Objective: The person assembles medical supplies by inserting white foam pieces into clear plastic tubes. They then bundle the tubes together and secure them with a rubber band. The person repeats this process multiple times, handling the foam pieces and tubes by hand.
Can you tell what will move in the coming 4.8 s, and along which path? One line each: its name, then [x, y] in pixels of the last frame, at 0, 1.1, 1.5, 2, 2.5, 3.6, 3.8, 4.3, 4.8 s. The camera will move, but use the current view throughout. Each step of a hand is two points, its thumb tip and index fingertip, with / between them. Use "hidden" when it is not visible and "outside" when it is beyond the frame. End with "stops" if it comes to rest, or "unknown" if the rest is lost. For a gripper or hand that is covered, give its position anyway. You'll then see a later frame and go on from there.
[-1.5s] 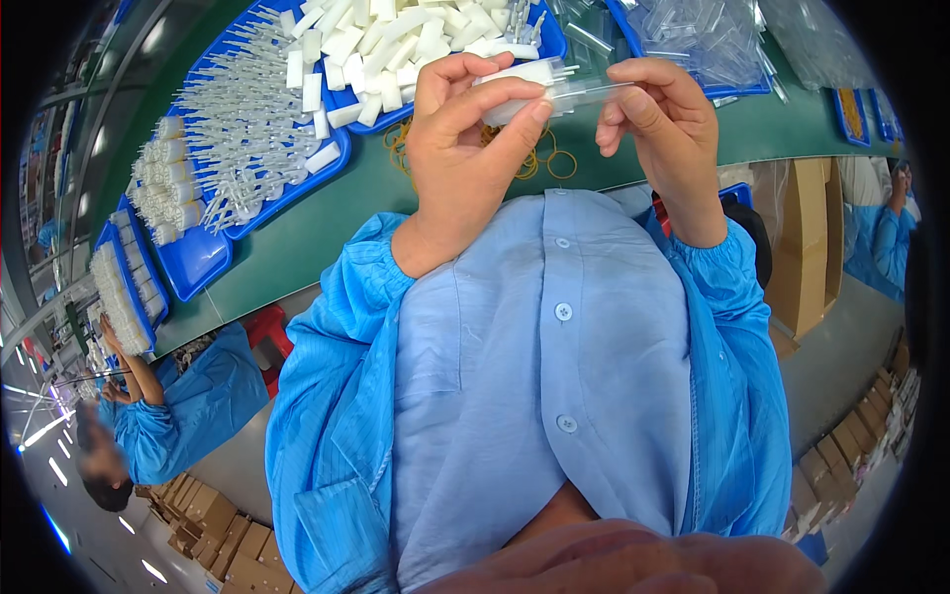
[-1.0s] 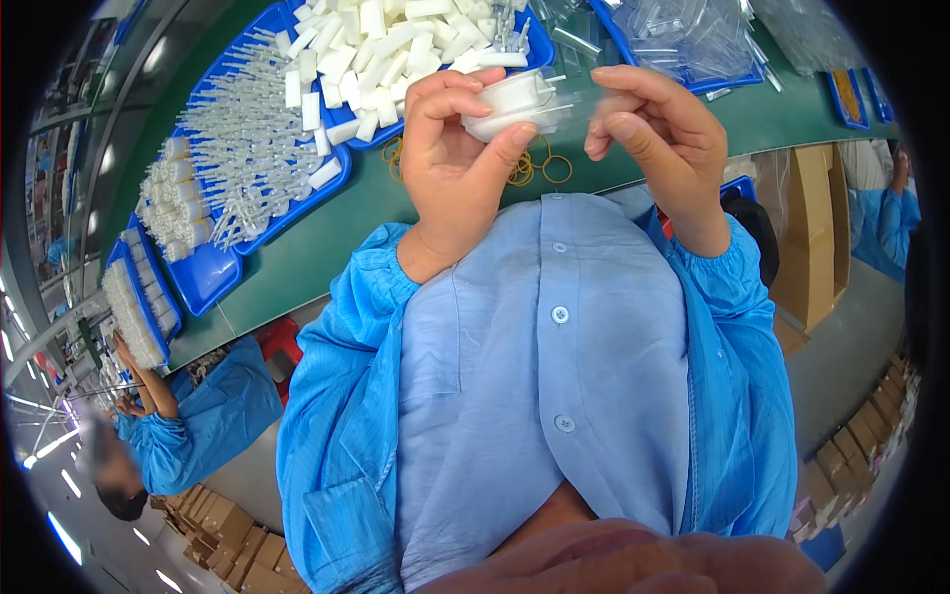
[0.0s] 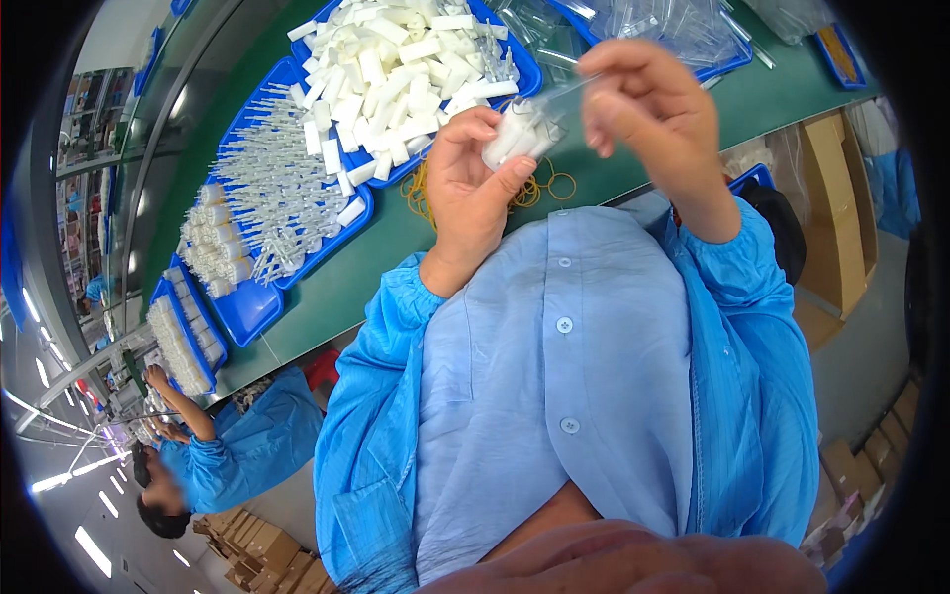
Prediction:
round bundle of white foam wedges in clear tubes: [520, 137] [511, 130] [507, 124] [499, 118] [505, 119] [507, 128] stops
clear plastic tube: [564, 98] [574, 95] [575, 104] [576, 77] [576, 80] [561, 103] [557, 105] [556, 105] [550, 103]
left hand: [527, 166]/[490, 132] [523, 156]/[501, 119] [524, 154]/[500, 108] [507, 146]/[486, 106] [515, 150]/[493, 107] [524, 157]/[500, 108] [522, 156]/[497, 109] stops
right hand: [602, 102]/[585, 72] [598, 103]/[582, 75] [598, 104]/[581, 80] [590, 94]/[575, 66] [607, 80]/[584, 59] [588, 97]/[571, 78] [584, 99]/[568, 80] [586, 100]/[568, 80] [583, 99]/[560, 81]

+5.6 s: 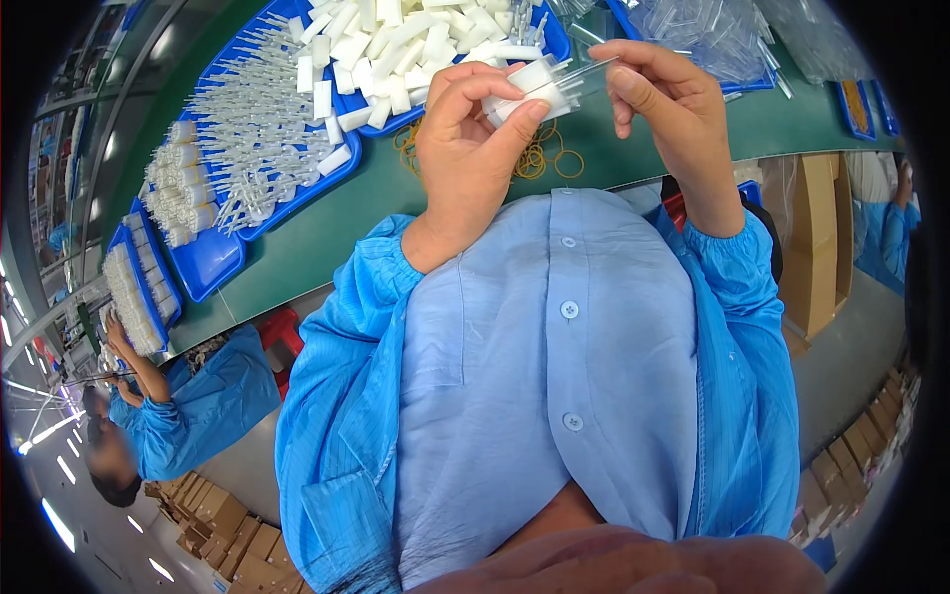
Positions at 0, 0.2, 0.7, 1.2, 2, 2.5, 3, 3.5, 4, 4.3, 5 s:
round bundle of white foam wedges in clear tubes: [528, 95] [531, 93] [545, 92] [532, 92] [535, 99] [526, 106] [502, 112] [485, 135] [439, 138] [464, 113] [418, 100]
clear plastic tube: [582, 79] [583, 79] [575, 71] [542, 66] [546, 86] [536, 97] [513, 109] [501, 137] [455, 138] [493, 113] [445, 101]
yellow rubber band: [568, 163] [568, 163] [568, 163] [568, 163] [568, 163] [568, 163] [568, 163] [568, 163] [566, 151] [515, 76] [438, 117]
left hand: [539, 110]/[523, 94] [544, 111]/[509, 89] [549, 113]/[514, 96] [530, 96]/[503, 115] [488, 89]/[524, 87] [483, 80]/[534, 69] [549, 134]/[528, 83] [523, 131]/[501, 100] [499, 140]/[476, 92] [527, 139]/[521, 78] [469, 125]/[440, 89]
right hand: [617, 79]/[593, 57] [614, 75]/[589, 52] [611, 57]/[577, 37] [536, 135]/[553, 12] [544, 134]/[551, 24] [545, 126]/[541, 68] [545, 116]/[551, 56] [596, 154]/[586, 142] [583, 143]/[584, 135] [536, 75]/[527, 74] [502, 172]/[466, 154]

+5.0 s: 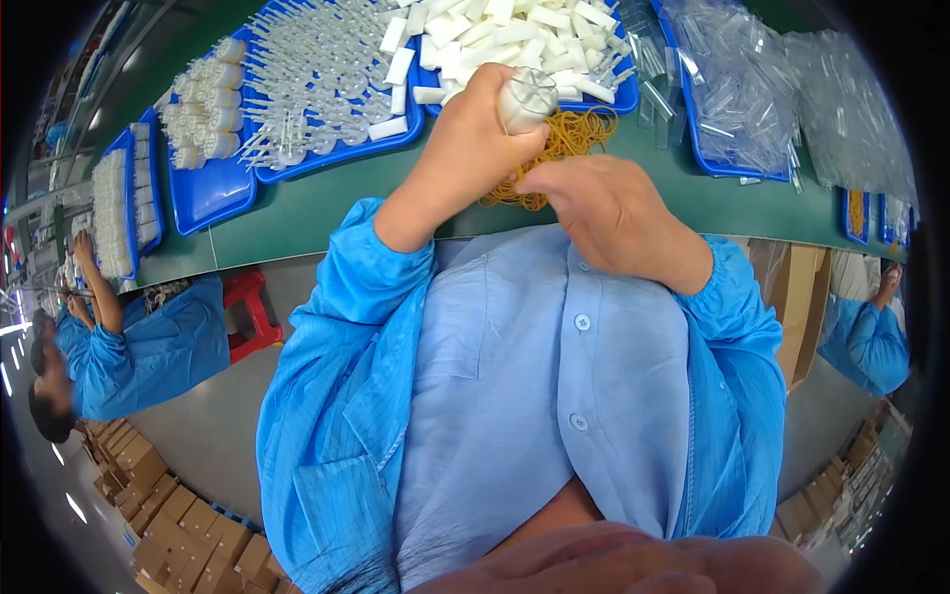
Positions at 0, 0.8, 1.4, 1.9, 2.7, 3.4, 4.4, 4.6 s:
round bundle of white foam wedges in clear tubes: [527, 101] [570, 175] [190, 182] [174, 172] [182, 167] stops
clear plastic tube: [525, 110] [580, 170] hidden hidden hidden hidden hidden hidden
yellow rubber band: [522, 122] [568, 165] [198, 178] hidden hidden hidden hidden hidden
clear plastic pronged holder: hidden hidden hidden hidden hidden [416, 70] [521, 97] [535, 104]
white foam wedge: hidden hidden hidden hidden hidden [563, 57] [631, 77] [628, 97]
left hand: [542, 139]/[523, 97] [588, 191]/[576, 122] [215, 170]/[192, 176] [204, 166]/[181, 169] [276, 153]/[264, 149] [401, 99]/[385, 60] [504, 133]/[492, 76] [518, 141]/[508, 82]
right hand: [567, 190]/[546, 163] [549, 190]/[615, 48] [517, 150]/[502, 86] [563, 135]/[551, 111] [632, 117]/[627, 107] [568, 68]/[559, 44] [652, 95]/[635, 78] [640, 107]/[634, 73]

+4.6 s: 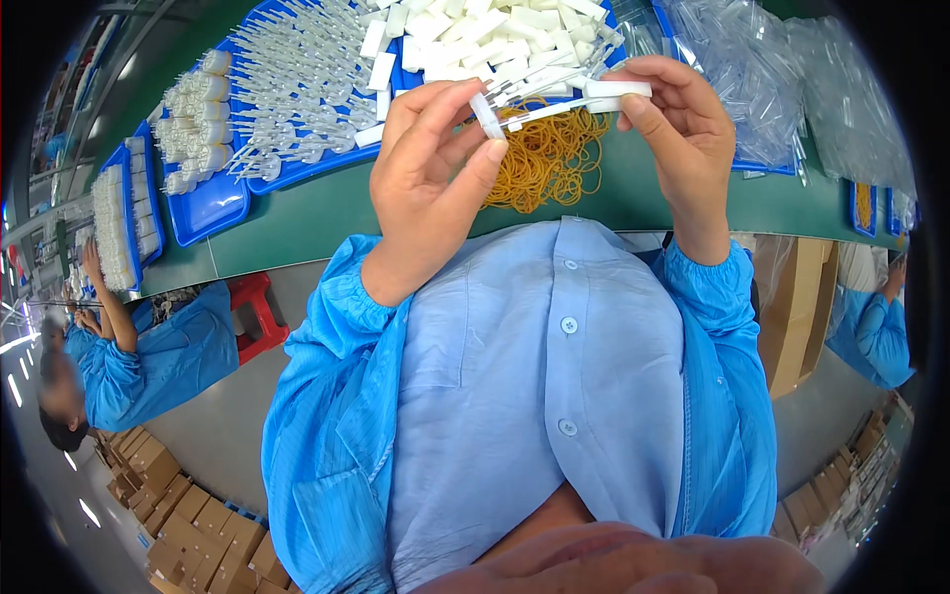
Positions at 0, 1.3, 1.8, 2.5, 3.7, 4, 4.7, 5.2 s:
clear plastic pronged holder: [515, 105] [524, 103] [527, 116] [431, 101] [497, 118] [489, 110] [500, 104] [493, 118]
white foam wedge: [617, 92] [580, 106] [542, 128] [443, 106] [512, 126] [512, 119] [525, 112] [510, 123]
white foam wedge: hidden hidden hidden [512, 25] [614, 74] [590, 59] [536, 84] [509, 108]
left hand: [499, 145]/[485, 85] [516, 141]/[501, 81] [518, 155]/[507, 95] [422, 129]/[396, 94] [493, 157]/[469, 101] [490, 146]/[464, 92] [498, 139]/[471, 89] [496, 145]/[477, 95]
right hand: [630, 102]/[623, 65] [616, 108]/[593, 81] [575, 129]/[561, 109] [529, 25]/[530, 12] [624, 81]/[619, 51] [607, 71]/[607, 40] [569, 86]/[559, 61] [552, 111]/[536, 94]

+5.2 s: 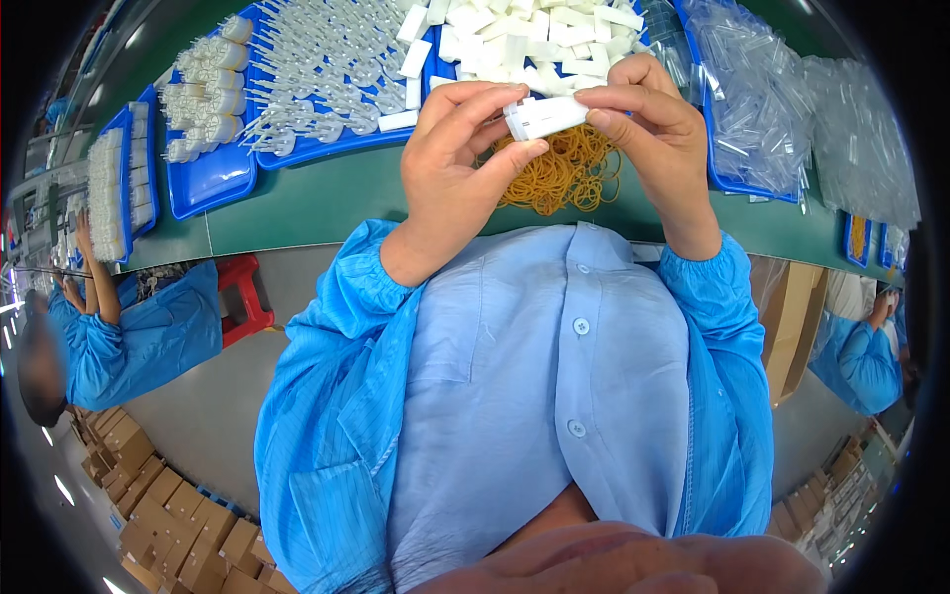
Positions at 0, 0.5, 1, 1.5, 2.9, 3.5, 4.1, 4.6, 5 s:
clear plastic pronged holder: [537, 117] [470, 90] [492, 86] [536, 100] [541, 110] [515, 98] [446, 81] [520, 99] [552, 104]
white foam wedge: [554, 125] [493, 95] [506, 93] [555, 110] hidden hidden hidden hidden hidden
white foam wedge: [554, 110] [484, 82] [501, 79] [553, 98] hidden hidden hidden hidden hidden
white foam wedge: hidden [564, 43] [581, 49] [617, 62] [567, 103] [524, 94] [459, 79] [537, 107] [566, 119]
white foam wedge: hidden hidden hidden hidden hidden hidden [535, 51] [613, 61] [620, 82]
left hand: [535, 144]/[526, 93] [478, 116]/[452, 73] [492, 118]/[468, 70] [527, 132]/[508, 79] [530, 138]/[518, 88] [509, 125]/[487, 79] [455, 111]/[423, 71] [514, 131]/[493, 79] [538, 137]/[526, 85]
right hand: [594, 120]/[582, 101] [559, 49]/[557, 26] [607, 50]/[593, 34] [634, 76]/[631, 45] [617, 101]/[598, 88] [584, 72]/[573, 60] [540, 49]/[544, 33] [633, 71]/[626, 44] [646, 88]/[639, 61]

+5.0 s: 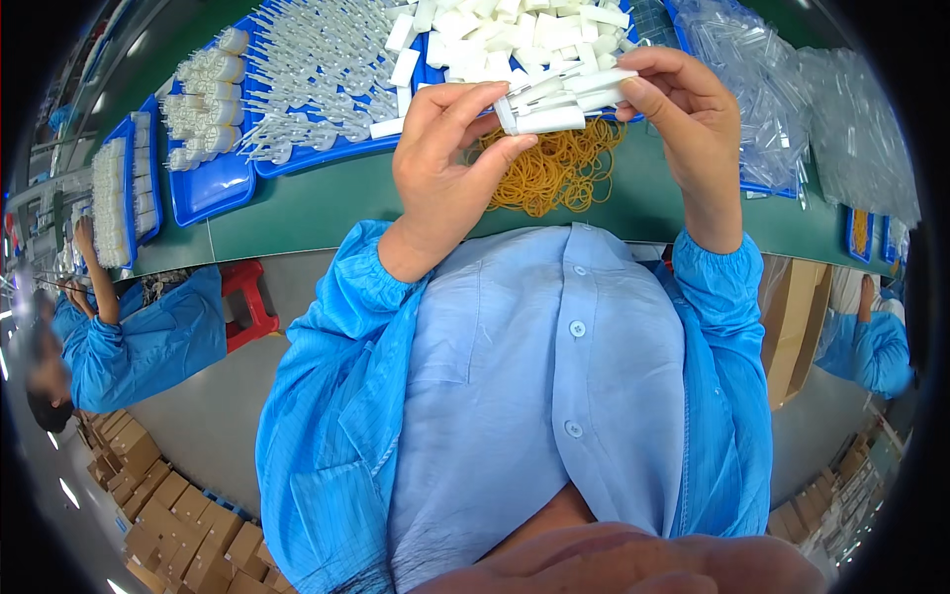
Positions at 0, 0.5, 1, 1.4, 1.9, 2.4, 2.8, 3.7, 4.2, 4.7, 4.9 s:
clear plastic pronged holder: [534, 105] [527, 111] [534, 112] [523, 110] [508, 105] [448, 87] [453, 83] [430, 68] [482, 77] [518, 91] [520, 95]
white foam wedge: [549, 120] [544, 121] [548, 126] [542, 120] [523, 119] hidden hidden hidden hidden hidden hidden
white foam wedge: [601, 80] [582, 80] [556, 102] [536, 105] [519, 104] [459, 87] [467, 84] [447, 71] [499, 84] [532, 100] [535, 103]
white foam wedge: hidden hidden hidden hidden hidden outside [514, 13] [508, 47] [582, 53] [591, 52] [598, 58]
left hand: [522, 140]/[507, 89] [517, 143]/[502, 92] [522, 147]/[507, 93] [521, 145]/[504, 91] [502, 139]/[486, 92] [449, 116]/[421, 77] [459, 114]/[429, 73] [439, 99]/[402, 63] [486, 113]/[452, 68] [507, 125]/[490, 79] [516, 130]/[496, 81]
right hand: [628, 85]/[620, 58] [610, 83]/[603, 60] [598, 102]/[579, 86] [604, 97]/[592, 77] [582, 76]/[570, 65] outside [551, 15]/[537, 6] [532, 60]/[516, 50] [597, 61]/[583, 37] [618, 69]/[610, 44] [612, 69]/[608, 38]

